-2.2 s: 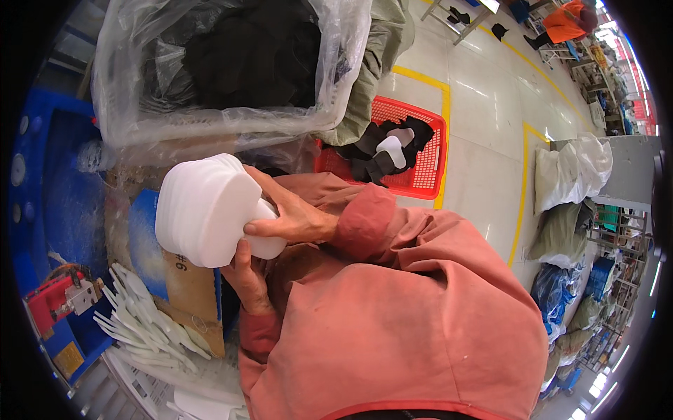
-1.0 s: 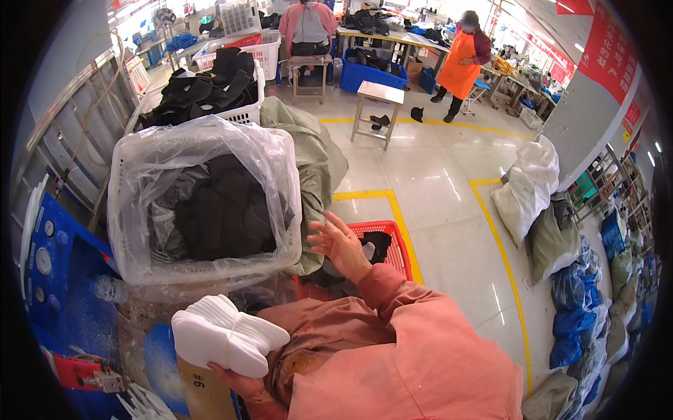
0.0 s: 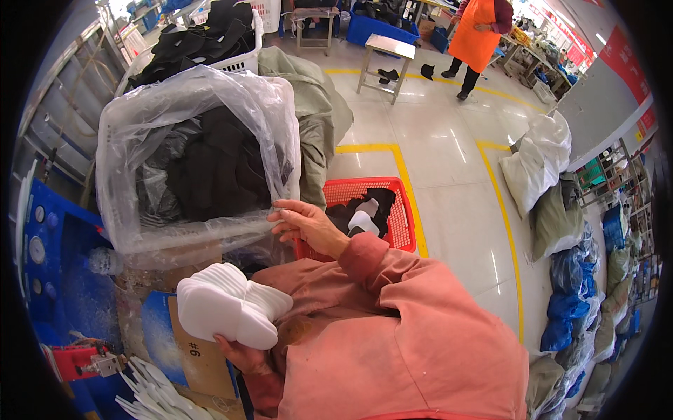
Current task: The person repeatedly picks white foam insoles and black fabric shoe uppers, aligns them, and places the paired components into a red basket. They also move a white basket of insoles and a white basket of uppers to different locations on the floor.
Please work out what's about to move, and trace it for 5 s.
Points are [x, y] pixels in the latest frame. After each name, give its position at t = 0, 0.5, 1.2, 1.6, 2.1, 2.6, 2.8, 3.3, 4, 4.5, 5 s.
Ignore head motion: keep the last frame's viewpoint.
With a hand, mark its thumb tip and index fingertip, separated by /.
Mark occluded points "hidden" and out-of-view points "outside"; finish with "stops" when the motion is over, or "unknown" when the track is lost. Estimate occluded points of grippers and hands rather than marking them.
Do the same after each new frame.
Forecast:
banded stack of white foam pieces: [229, 307] [233, 308] [235, 309] [236, 311] [235, 311] [236, 311] [235, 315] [213, 321] [209, 196] [358, 103] [369, 111]
left hand: [210, 336]/[218, 310] [214, 337]/[219, 312] [218, 340]/[224, 316] [221, 341]/[227, 316] [222, 340]/[228, 314] [223, 341]/[231, 313] [223, 349]/[227, 320] [230, 346]/[221, 317] [207, 316]/[189, 291] [242, 299]/[231, 279] [259, 296]/[246, 278]
right hand: [286, 211]/[274, 205] [323, 170]/[322, 153] [349, 134]/[345, 122] [307, 158]/[294, 154] [290, 171]/[275, 168] [288, 179]/[266, 176] [282, 198]/[251, 190] [241, 346]/[207, 307] [235, 226]/[226, 203] [367, 106]/[364, 98] [377, 130]/[377, 122]

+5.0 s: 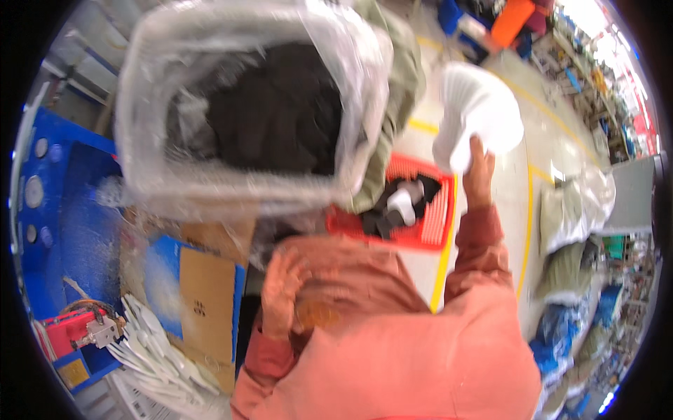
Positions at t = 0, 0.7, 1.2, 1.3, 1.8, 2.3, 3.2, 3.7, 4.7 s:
banded stack of white foam pieces: [476, 115] [455, 22] hidden hidden outside outside [126, 15] stops
left hand: [292, 279]/[279, 249] [291, 270]/[282, 244] [285, 259]/[280, 239] [286, 254]/[283, 235] [285, 241]/[286, 223] [289, 242]/[287, 224] [280, 291]/[264, 262] [284, 334]/[262, 303] [273, 334]/[255, 304]
right hand: [474, 137]/[473, 125] [455, 58]/[461, 47] outside outside outside [194, 5]/outside outside [290, 102]/[294, 100] [282, 381]/[232, 333]

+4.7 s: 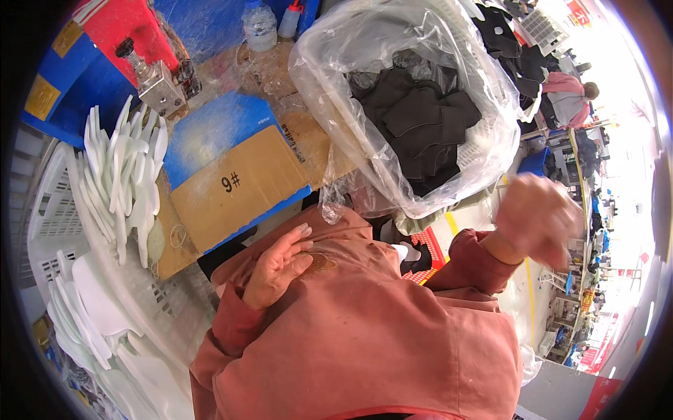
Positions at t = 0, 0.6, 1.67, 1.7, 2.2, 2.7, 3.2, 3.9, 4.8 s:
black fabric shoe upper: [415, 118] [420, 112] [363, 153] [353, 158] [255, 183] [216, 206] [228, 223] [438, 127] hidden
left hand: [307, 261]/[305, 226] [299, 251]/[297, 221] [321, 179]/[308, 139] [317, 180]/[304, 142] [213, 197]/[203, 186] [191, 210]/[186, 210] [255, 249]/[250, 238] [386, 227]/[392, 209] [348, 227]/[351, 206]
right hand: [542, 254]/[528, 227] [396, 135]/[402, 125] [428, 171]/[422, 157] [419, 175]/[413, 161] [357, 166]/[344, 162] [334, 165]/[318, 166] [258, 188]/[220, 212] [449, 119]/[418, 100] [491, 53]/[489, 45]

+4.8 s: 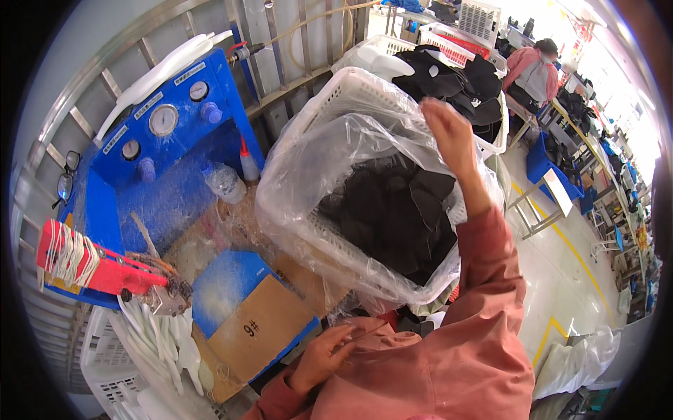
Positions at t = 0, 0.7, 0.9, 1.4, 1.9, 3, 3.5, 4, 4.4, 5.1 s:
banded stack of white foam pieces: [376, 62] [360, 59] [358, 61] [377, 50] [409, 49] [250, 331] [256, 338] [265, 348] [256, 350] [239, 364]
left hand: [353, 346]/[351, 327] [352, 314]/[351, 297] [354, 311]/[353, 293] [355, 318]/[353, 300] [346, 317]/[318, 277] [234, 349]/[230, 328] [238, 356]/[233, 333] [263, 367]/[245, 342] [238, 365]/[253, 340] [229, 374]/[238, 355]
right hand: [428, 119]/[425, 108] [376, 81]/[376, 52] [376, 78]/[375, 53] [399, 54]/[402, 36] [451, 83]/[459, 46] [281, 335]/[273, 306] [286, 342]/[275, 316] [285, 329]/[269, 323] [272, 333]/[264, 335] [272, 367]/[259, 364]

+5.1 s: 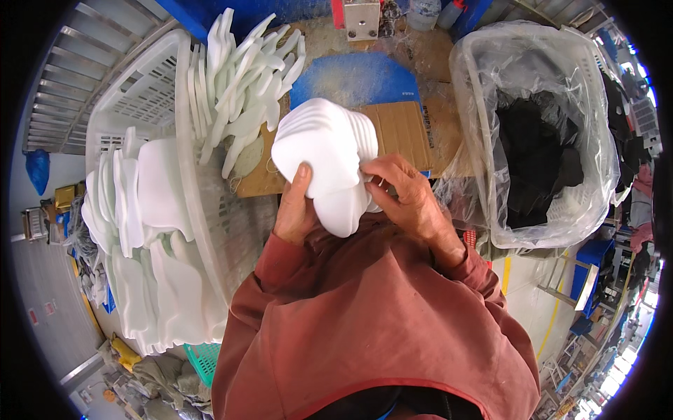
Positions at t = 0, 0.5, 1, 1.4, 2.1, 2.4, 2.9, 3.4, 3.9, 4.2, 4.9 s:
banded stack of white foam pieces: [326, 160] [314, 157] [305, 150] [306, 147] [314, 146] [326, 156] [369, 149] [416, 141] [632, 157] [624, 71] hidden
left hand: [302, 164]/[320, 153] [271, 163]/[303, 145] [258, 153]/[293, 134] [252, 157]/[286, 134] [286, 162]/[291, 130] [295, 160]/[320, 135] [334, 153]/[354, 134] [412, 154]/[400, 122] [447, 140]/[436, 101] [451, 173]/[456, 148] [453, 189]/[458, 163]
right hand: [373, 185]/[366, 171] [380, 188]/[380, 180] [371, 191]/[368, 188] [378, 181]/[372, 177] [375, 162]/[367, 127] [383, 151]/[374, 125] [438, 174]/[424, 134] [424, 210]/[477, 141] [611, 163]/[628, 159] unknown

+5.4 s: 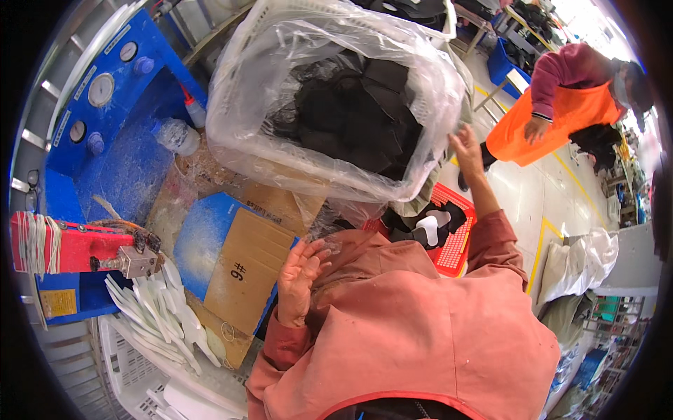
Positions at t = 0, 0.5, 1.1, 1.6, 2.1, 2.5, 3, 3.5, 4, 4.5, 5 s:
white plastic-lined basket of black uppers: [336, 100] [340, 98] [351, 94] [397, 114] [475, 161] [495, 223] [513, 222] [536, 234] [561, 245] stops
left hand: [312, 259]/[306, 237] [297, 215]/[288, 205] [291, 167]/[295, 168] [294, 164]/[294, 166] [364, 200]/[364, 207] [432, 252]/[426, 256] [444, 263]/[442, 251] [406, 244]/[409, 237] [379, 244]/[383, 236] [382, 247]/[382, 238] [373, 240]/[368, 226]
right hand: [451, 131]/[462, 123] [418, 155]/[413, 151] [415, 159]/[420, 143] [455, 167]/[461, 144] [514, 216]/[512, 197] [525, 263]/[521, 250] [543, 281]/[544, 276] [523, 294]/[526, 292] [473, 266]/[471, 263] [461, 241]/[460, 236] [516, 160]/[515, 146]

